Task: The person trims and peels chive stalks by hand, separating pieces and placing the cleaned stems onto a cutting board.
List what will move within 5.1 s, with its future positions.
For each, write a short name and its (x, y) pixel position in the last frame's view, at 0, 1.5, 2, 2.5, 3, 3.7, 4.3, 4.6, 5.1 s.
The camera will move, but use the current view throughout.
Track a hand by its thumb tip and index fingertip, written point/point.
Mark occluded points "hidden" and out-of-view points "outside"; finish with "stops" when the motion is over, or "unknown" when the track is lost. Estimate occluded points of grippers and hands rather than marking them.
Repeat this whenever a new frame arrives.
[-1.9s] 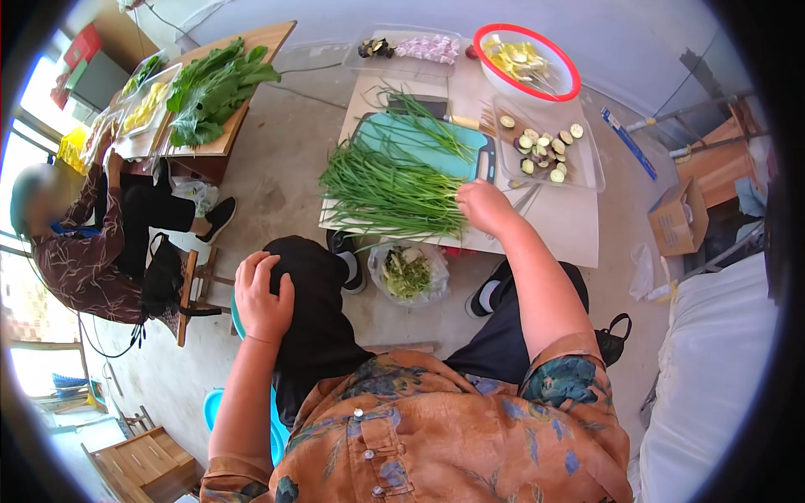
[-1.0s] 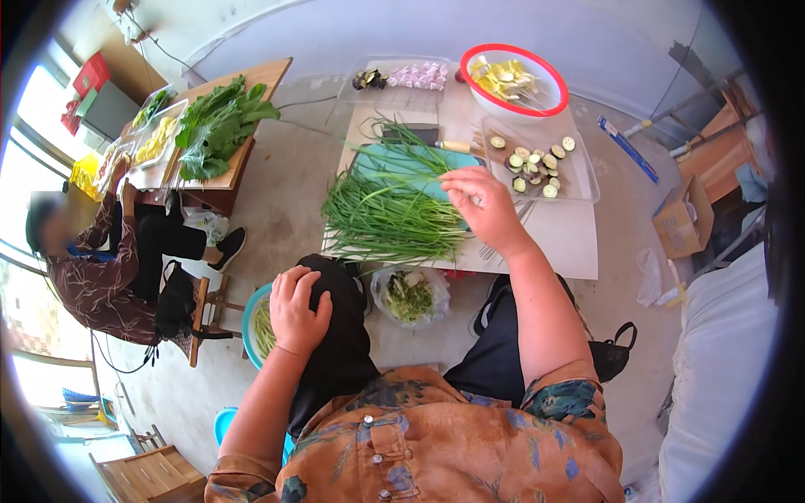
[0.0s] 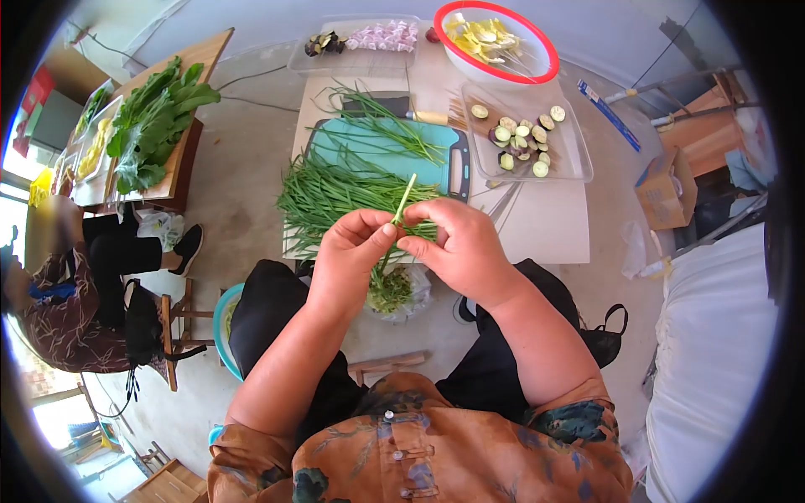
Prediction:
green chive stalk: (398, 216) (410, 214) (388, 227) (324, 200) (311, 196) (352, 215) (360, 214) (343, 210) (337, 207)
left hand: (390, 226)/(392, 221) (392, 241)/(388, 234) (375, 243)/(371, 239) (321, 215)/(323, 209) (310, 209)/(318, 202) (363, 214)/(363, 193) (377, 213)/(371, 196) (371, 211)/(372, 196) (369, 213)/(373, 202)
right hand: (408, 242)/(416, 225) (446, 174)/(445, 178) (477, 169)/(468, 173) (413, 265)/(412, 253) (442, 228)/(441, 222) (405, 183)/(404, 183) (382, 195)/(388, 200) (385, 193)/(394, 187) (409, 162)/(410, 166)

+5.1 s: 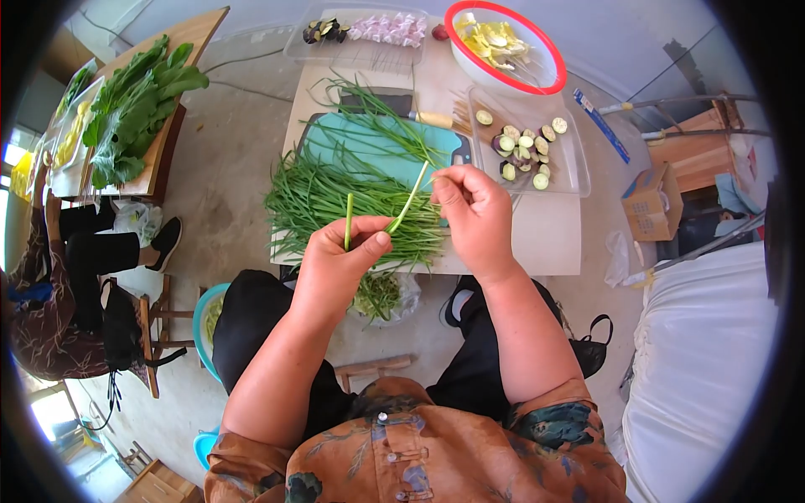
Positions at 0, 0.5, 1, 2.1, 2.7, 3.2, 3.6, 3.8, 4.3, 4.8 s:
green chive stalk: (348, 224) (364, 235) (345, 225) (347, 227) (348, 228) (304, 217) (309, 215) (307, 215) (307, 213) (350, 215)
green chive stalk: (406, 206) (408, 204) (400, 209) (398, 215) (398, 218) (338, 191) (341, 190) (341, 191) (334, 185) (382, 194)
green chive stalk: hidden hidden hidden hidden hidden hidden hidden hidden (401, 192) (406, 211)
left hand: (386, 234)/(389, 221) (390, 234)/(389, 230) (381, 229)/(388, 239) (383, 228)/(386, 238) (382, 232)/(381, 239) (328, 207)/(332, 218) (333, 209)/(337, 219) (331, 210)/(335, 220) (332, 208)/(338, 215) (384, 216)/(379, 220)
right hand: (435, 181)/(434, 184) (391, 216)/(390, 227) (400, 213)/(392, 220) (410, 214)/(413, 217) (481, 169)/(469, 176) (406, 281)/(406, 281) (445, 248)/(437, 249) (441, 246)/(435, 244) (449, 195)/(441, 190) (433, 220)/(425, 196)

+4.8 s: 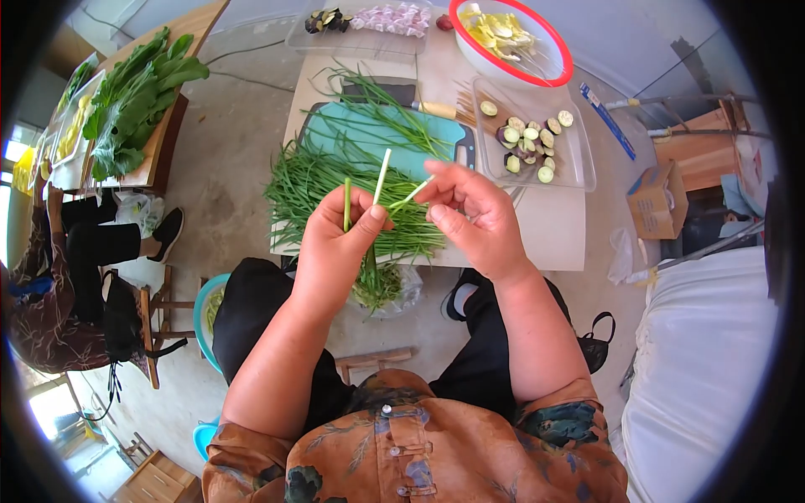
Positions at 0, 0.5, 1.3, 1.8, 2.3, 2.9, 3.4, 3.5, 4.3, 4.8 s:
green chive stalk: (347, 205) (354, 207) (367, 215) (366, 214) (369, 215) (368, 215) (361, 210) (361, 210) (370, 215) (367, 214)
green chive stalk: (380, 184) (386, 187) (374, 209) (366, 203) (368, 207) (366, 206) (355, 204) (355, 204) (368, 224) (368, 224)
left hand: (382, 206)/(377, 210) (385, 206)/(382, 210) (400, 226)/(400, 211) (397, 220)/(396, 216) (400, 225)/(395, 216) (399, 224)/(393, 216) (392, 220)/(389, 216) (391, 219)/(389, 216) (399, 222)/(397, 232) (397, 221)/(400, 232)
right hand: (432, 211)/(424, 186) (413, 205)/(425, 165) (409, 202)/(422, 168) (428, 189)/(423, 162) (421, 202)/(423, 178) (428, 192)/(439, 168) (465, 187)/(463, 176) (451, 198)/(447, 196) (415, 209)/(410, 214) (424, 200)/(418, 201)

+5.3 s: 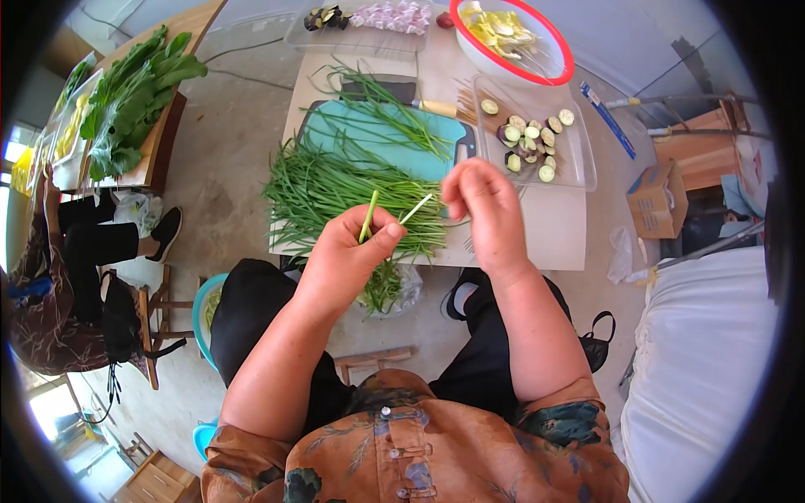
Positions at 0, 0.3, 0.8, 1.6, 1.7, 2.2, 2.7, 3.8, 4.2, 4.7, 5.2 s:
green chive stalk: (369, 218) (372, 216) (366, 216) (374, 226) (379, 229) (389, 245) (391, 237) (387, 239) (388, 241) (379, 259) (334, 194)
green chive stalk: (369, 229) (372, 230) (370, 230) hidden hidden hidden (395, 237) (387, 229) (387, 229) (379, 259) (334, 194)
green chive stalk: (413, 211) (415, 210) (408, 209) (404, 232) (401, 244) (392, 250) (396, 240) (393, 235) (395, 234) (379, 259) (334, 194)
left hand: (399, 227)/(396, 233) (404, 229)/(397, 233) (403, 235)/(399, 226) (404, 244)/(399, 242) (406, 253)/(398, 247) (405, 273)/(396, 231) (411, 256)/(413, 245) (410, 259)/(405, 265) (409, 259)/(404, 267) (389, 271)/(371, 269) (396, 312)/(397, 289)
right hand: (450, 178)/(442, 183) (440, 181)/(435, 192) (455, 168)/(451, 175) (408, 218)/(404, 223) (399, 227)/(393, 230) (390, 264)/(385, 260) (410, 198)/(402, 205) (391, 243)/(384, 193) (394, 241)/(384, 196) (404, 257)/(406, 251) (381, 181)/(393, 178)

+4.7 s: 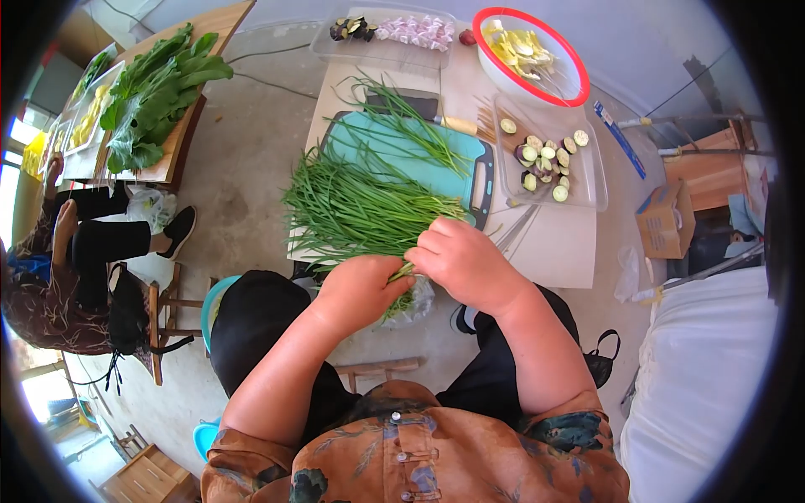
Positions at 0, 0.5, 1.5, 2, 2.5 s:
green chive stalk: (402, 270) (363, 206) (415, 128) hidden hidden
green chive stalk: (402, 270) (363, 206) (415, 128) hidden hidden
green chive stalk: (402, 270) (363, 206) (415, 128) hidden hidden
left hand: (411, 283)/(393, 280) (415, 323)/(417, 301) (420, 342)/(435, 304) (431, 338)/(444, 301) (449, 328)/(466, 289)
right hand: (427, 270)/(430, 264) (411, 196)/(421, 194) (452, 151)/(453, 138) (412, 148)/(417, 127) (437, 149)/(430, 144)

